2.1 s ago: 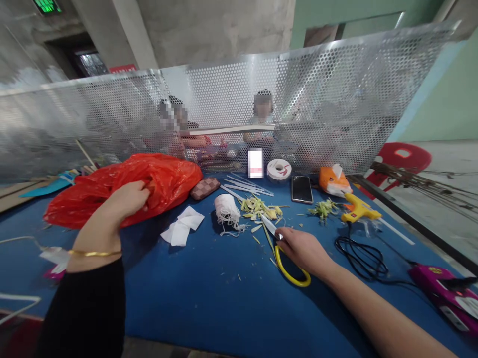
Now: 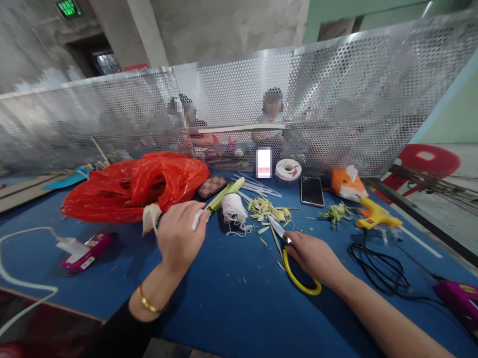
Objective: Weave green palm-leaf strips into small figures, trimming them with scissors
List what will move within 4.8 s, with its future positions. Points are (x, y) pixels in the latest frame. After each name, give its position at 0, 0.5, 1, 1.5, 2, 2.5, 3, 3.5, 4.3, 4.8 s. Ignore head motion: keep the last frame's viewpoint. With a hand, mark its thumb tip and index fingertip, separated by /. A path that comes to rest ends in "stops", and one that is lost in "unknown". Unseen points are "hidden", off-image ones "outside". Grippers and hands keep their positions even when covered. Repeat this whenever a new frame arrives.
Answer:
pale yellow husk leaf: (151, 217) (106, 229) (113, 227) (224, 216) (284, 223) (281, 229) (274, 230) (273, 228) (277, 230) (275, 232)
left hand: (205, 213)/(206, 203) (93, 244)/(85, 234) (85, 246)/(81, 239) (201, 204)/(206, 203) (252, 205)/(257, 206) (286, 238)/(282, 238) (279, 235)/(276, 237) (280, 234)/(279, 239) (281, 234)/(278, 241) (284, 241)/(284, 238)
right hand: (290, 245)/(286, 242) (290, 245)/(285, 241) (290, 245)/(286, 242) (288, 240)/(284, 238) (283, 239)/(281, 247) (281, 240)/(282, 252) (278, 240)/(281, 255) (282, 239)/(281, 250) (282, 236)/(287, 252) (282, 239)/(289, 252)

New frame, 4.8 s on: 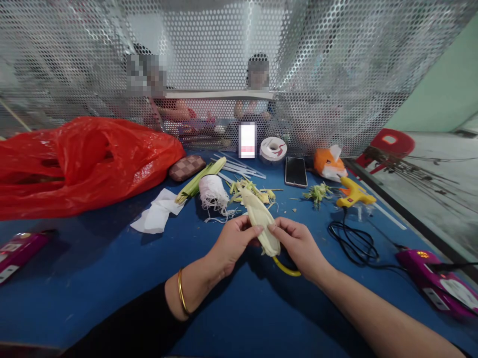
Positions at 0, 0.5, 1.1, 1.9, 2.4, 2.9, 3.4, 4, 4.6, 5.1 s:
pale yellow husk leaf: (261, 221) (252, 216) (250, 214) (272, 207) (268, 209) (251, 190) (252, 199) (247, 195) (245, 196) (271, 196)
white paper tissue: (157, 212) (157, 212) (157, 212) (157, 212) (152, 214) (268, 225) (267, 228) (267, 229) (263, 225) (269, 225)
left hand: (268, 228)/(268, 224) (254, 220)/(257, 217) (257, 220)/(257, 216) (221, 202)/(221, 198) (154, 205)/(151, 212) (268, 221)/(264, 223) (272, 222)/(266, 216) (270, 218)/(264, 213) (266, 214)/(262, 209) (264, 214)/(268, 216)
right hand: (266, 225)/(273, 239) (266, 233)/(264, 228) (269, 227)/(264, 221) (272, 223)/(274, 229) (272, 226)/(270, 230) (275, 232)/(266, 230) (274, 229)/(266, 225) (270, 238)/(266, 227) (265, 235)/(269, 235) (282, 213)/(282, 216)

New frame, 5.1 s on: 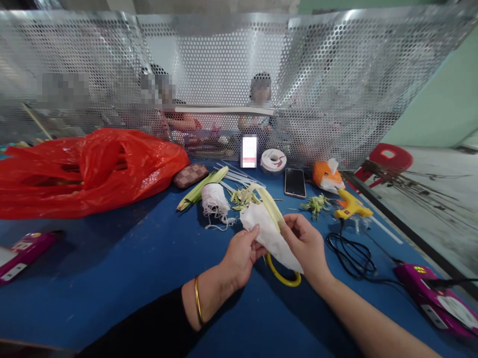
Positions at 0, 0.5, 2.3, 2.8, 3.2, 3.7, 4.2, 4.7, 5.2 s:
pale yellow husk leaf: (270, 205) (235, 207) (277, 200) (285, 212) (295, 210) (307, 212) (297, 221) (285, 220) (193, 169)
white paper tissue: (267, 234) (256, 223) (257, 233) (274, 266) (276, 263) (270, 244) (266, 254) (268, 285) (268, 285)
left hand: (263, 223)/(267, 224) (256, 213)/(251, 212) (260, 215)/(270, 217) (280, 240)/(279, 249) (281, 242)/(283, 250) (267, 232)/(269, 241) (263, 248)/(256, 230) (256, 221)/(262, 230) (187, 183)/(187, 187)
right hand: (280, 222)/(280, 225) (267, 240)/(266, 244) (282, 226)/(282, 223) (286, 218)/(282, 220) (287, 215)/(285, 221) (314, 204)/(311, 205) (305, 205)/(297, 211) (294, 212)/(288, 220) (265, 234)/(262, 234)

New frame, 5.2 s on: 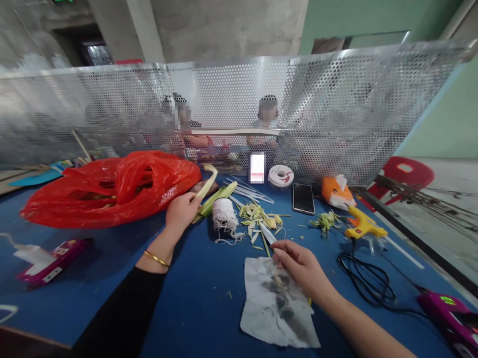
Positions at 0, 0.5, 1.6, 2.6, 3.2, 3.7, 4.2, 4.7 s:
pale yellow husk leaf: (207, 185) (203, 200) stops
green husk leaf: (211, 204) (211, 204) (304, 238) (295, 242) (291, 247) (293, 245) (289, 250) (281, 254)
green husk leaf: (209, 202) (209, 202) (293, 232) (285, 238) (282, 234) (281, 245) (277, 242) (266, 255)
left hand: (201, 198)/(201, 201) (201, 211)/(198, 215) (269, 248)/(269, 250) (268, 263)/(273, 249) (270, 251)/(273, 256) (286, 286)/(270, 264) (279, 261)/(276, 258) (274, 255)/(268, 257)
right hand: (274, 250)/(271, 250) (271, 255)/(269, 257) (279, 247)/(280, 254) (281, 246)/(281, 246) (279, 249)/(281, 246) (278, 258)/(281, 253) (278, 254)/(279, 251) (272, 264)/(267, 257)

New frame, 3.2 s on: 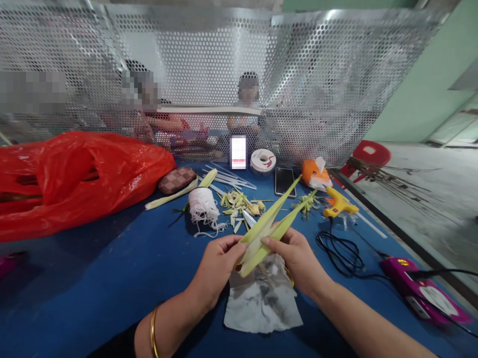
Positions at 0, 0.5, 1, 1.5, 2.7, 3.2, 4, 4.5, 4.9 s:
green husk leaf: (274, 237) (276, 234) (272, 241) (264, 247) (287, 223) (284, 224) (233, 228) (214, 220) (228, 225)
green husk leaf: (264, 224) (263, 235) (260, 233) (249, 249) (195, 204) (186, 197) (176, 213) stops
white paper tissue: (261, 295) (261, 295) (261, 295) (261, 295) (261, 295) (261, 295) (261, 295) (253, 295) (267, 253)
left hand: (252, 243)/(256, 247) (269, 277)/(252, 256) (262, 253)/(259, 248) (256, 247)/(251, 249) (198, 199)/(195, 198) (177, 194)/(176, 189) (222, 214)/(222, 217) (232, 225)/(232, 231) (239, 231)/(240, 235)
right hand: (261, 239)/(264, 236) (261, 248)/(264, 243) (260, 245)/(261, 241) (254, 258)/(249, 249) (278, 221)/(281, 224) (272, 224)/(272, 225) (254, 249)/(257, 256) (257, 308)/(251, 290) (265, 233)/(265, 239)

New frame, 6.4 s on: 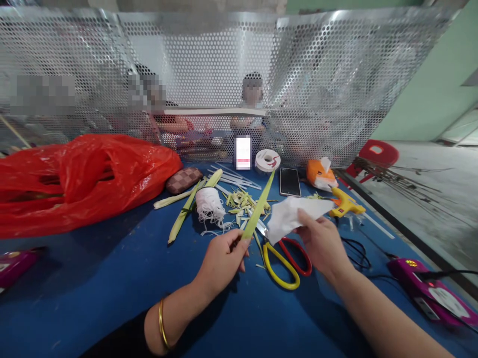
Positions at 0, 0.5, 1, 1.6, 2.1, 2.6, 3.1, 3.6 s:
green husk leaf: (256, 214) (278, 228) (278, 228) (277, 229) (276, 212) (248, 257) (255, 242) (240, 226)
white paper tissue: (293, 215) (278, 234) (276, 235) (276, 236) (265, 244) (267, 237) (309, 203) (277, 230)
left hand: (250, 238)/(251, 248) (264, 257)/(261, 273) (263, 252)/(259, 258) (260, 251)/(258, 257) (254, 251)/(252, 253) (264, 254)/(253, 259) (253, 250)/(243, 255) (251, 242)/(248, 240)
right hand: (297, 208)/(297, 208) (269, 238)/(268, 229) (268, 238)/(265, 233) (268, 238)/(267, 233) (266, 253)/(259, 245) (267, 250)/(260, 250) (302, 210)/(297, 211) (271, 231)/(269, 235)

